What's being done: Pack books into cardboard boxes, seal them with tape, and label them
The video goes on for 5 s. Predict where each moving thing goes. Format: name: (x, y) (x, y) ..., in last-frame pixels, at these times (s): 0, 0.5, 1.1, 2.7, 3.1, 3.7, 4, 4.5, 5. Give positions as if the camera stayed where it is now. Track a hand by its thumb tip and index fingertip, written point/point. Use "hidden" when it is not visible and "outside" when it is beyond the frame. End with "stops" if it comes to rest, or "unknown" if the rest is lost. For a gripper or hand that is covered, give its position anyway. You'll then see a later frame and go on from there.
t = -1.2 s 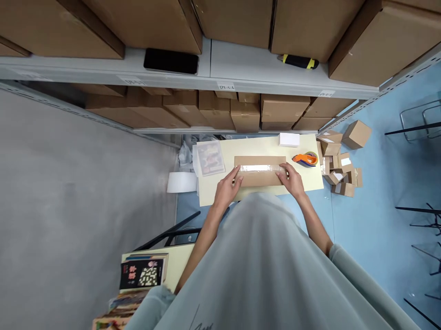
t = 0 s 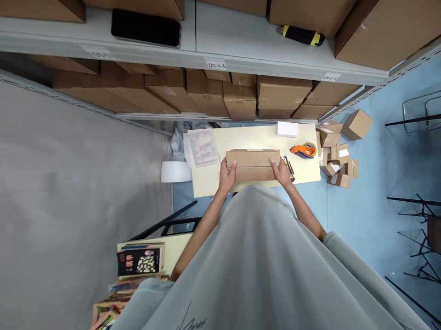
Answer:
orange and blue tape dispenser: (303, 150) (303, 150) (303, 150) hidden hidden (259, 164) (256, 166) (276, 166) (279, 179)
left hand: (234, 161)/(230, 155) (237, 164)/(235, 162) (238, 158)/(234, 157) (231, 157)/(237, 153) (246, 163)/(248, 162) (243, 162)/(246, 162) (236, 163)/(238, 164) (191, 164)/(197, 164) (236, 175)/(237, 165)
right hand: (272, 159)/(273, 154) (271, 161)/(271, 159) (296, 155)/(300, 152) unknown

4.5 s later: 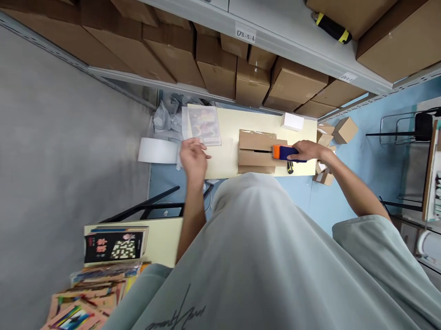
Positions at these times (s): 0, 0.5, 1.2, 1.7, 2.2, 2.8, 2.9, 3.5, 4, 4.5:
orange and blue tape dispenser: (287, 153) (294, 164) (304, 166) (298, 165) (287, 160) (268, 161) (272, 160) (271, 146) (272, 146) (275, 149)
left hand: (201, 138)/(205, 140) (250, 156)/(250, 147) (251, 150)/(245, 145) (273, 158)/(267, 158) (260, 153)/(265, 150) (241, 150)/(240, 155) (229, 147)/(229, 153) (226, 140)/(223, 144) (235, 144)/(232, 146) (237, 146)/(230, 147)
right hand: (283, 162)/(293, 158) (296, 173)/(301, 168) (307, 175)/(312, 172) (303, 175)/(302, 169) (290, 169)/(292, 163) (269, 168)/(281, 172) (271, 170)/(284, 173) (267, 155)/(285, 156) (267, 154)/(280, 154) (270, 156)/(280, 155)

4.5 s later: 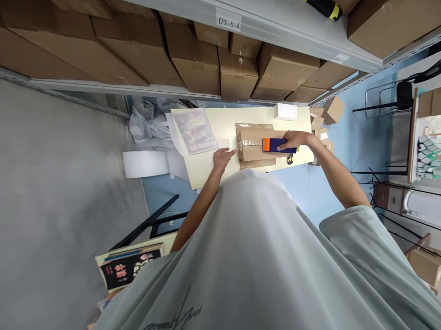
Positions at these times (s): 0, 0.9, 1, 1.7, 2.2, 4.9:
brown cardboard box: (256, 146) (267, 144) (267, 142) (266, 144) (266, 143) (267, 137)
orange and blue tape dispenser: (278, 145) (324, 132) (327, 131) (321, 133) (309, 132) (307, 131)
left hand: (237, 147)/(230, 149) (276, 156)/(257, 133) (276, 156)/(256, 133) (273, 156)/(255, 133) (274, 156)/(255, 133) (253, 148)/(241, 131)
right hand: (275, 154)/(283, 150) (311, 142)/(315, 142) (313, 141)/(317, 142) (309, 143)/(313, 143) (295, 142)/(295, 140) (298, 136)/(289, 128)

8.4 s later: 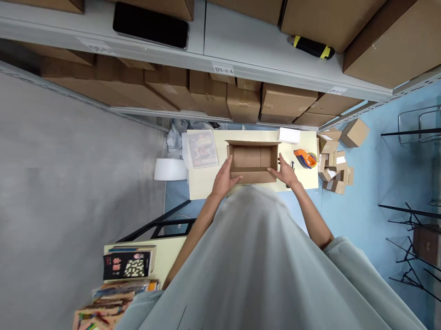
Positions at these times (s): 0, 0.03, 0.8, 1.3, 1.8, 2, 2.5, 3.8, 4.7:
book in translucent wrap: (202, 148) (202, 148) (202, 148) (198, 149) (197, 148) (195, 149) (192, 155) (259, 150) (253, 163)
left hand: (244, 178)/(233, 159) (244, 178)/(236, 160) (242, 177)/(241, 171) (187, 162)/(179, 157) (189, 156)/(190, 156) (187, 155)/(186, 156) (180, 163)/(180, 165) (247, 169)/(239, 160) (239, 182)/(241, 175)
right hand: (267, 168)/(276, 153) (268, 165)/(277, 151) (277, 135)/(276, 145) (217, 146)/(217, 139) (202, 157)/(209, 154) (199, 156)/(207, 154) (197, 167)/(208, 156) (263, 148)/(263, 144) (256, 163)/(254, 154)

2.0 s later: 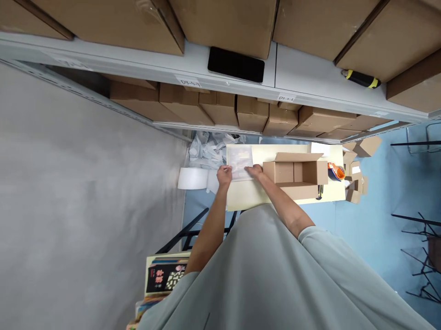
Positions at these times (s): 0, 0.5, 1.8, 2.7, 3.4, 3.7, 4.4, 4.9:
book in translucent wrap: (239, 161) (259, 171) (325, 167) (306, 177) (346, 178) (346, 178) (346, 178) hidden
left hand: (230, 167)/(229, 167) (243, 176)/(239, 178) (294, 181)/(285, 172) (281, 193)/(283, 186) (280, 183)/(272, 173) (284, 199)/(287, 181) (280, 174)/(270, 155) (284, 176)/(283, 169)
right hand: (243, 168)/(248, 166) (262, 181)/(264, 170) (312, 163)/(310, 159) (294, 174)/(291, 166) (330, 180)/(322, 177) (319, 193)/(309, 181) (311, 172)/(317, 155) (314, 174)/(313, 166)

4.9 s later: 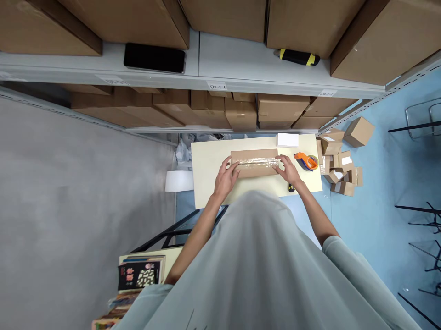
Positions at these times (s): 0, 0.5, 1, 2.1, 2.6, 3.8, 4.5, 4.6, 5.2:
brown cardboard box: (255, 163) (252, 168) (252, 171) stops
orange and blue tape dispenser: (306, 161) (306, 161) (307, 159) (262, 169) (255, 177) (255, 179) (261, 177) (261, 177) (254, 173)
left hand: (238, 171)/(239, 163) (237, 171)/(236, 168) (236, 172)/(235, 173) (237, 174)/(236, 173) (233, 174)/(239, 172) (240, 178)/(242, 178) (218, 179)/(221, 179) stops
right hand: (275, 167)/(275, 159) (272, 165)/(273, 163) (290, 165)/(292, 162) (262, 177)/(269, 175) (255, 185)/(263, 181) (255, 189)/(263, 184) (259, 188)/(272, 184) (259, 186)/(273, 182) (251, 183)/(268, 175)

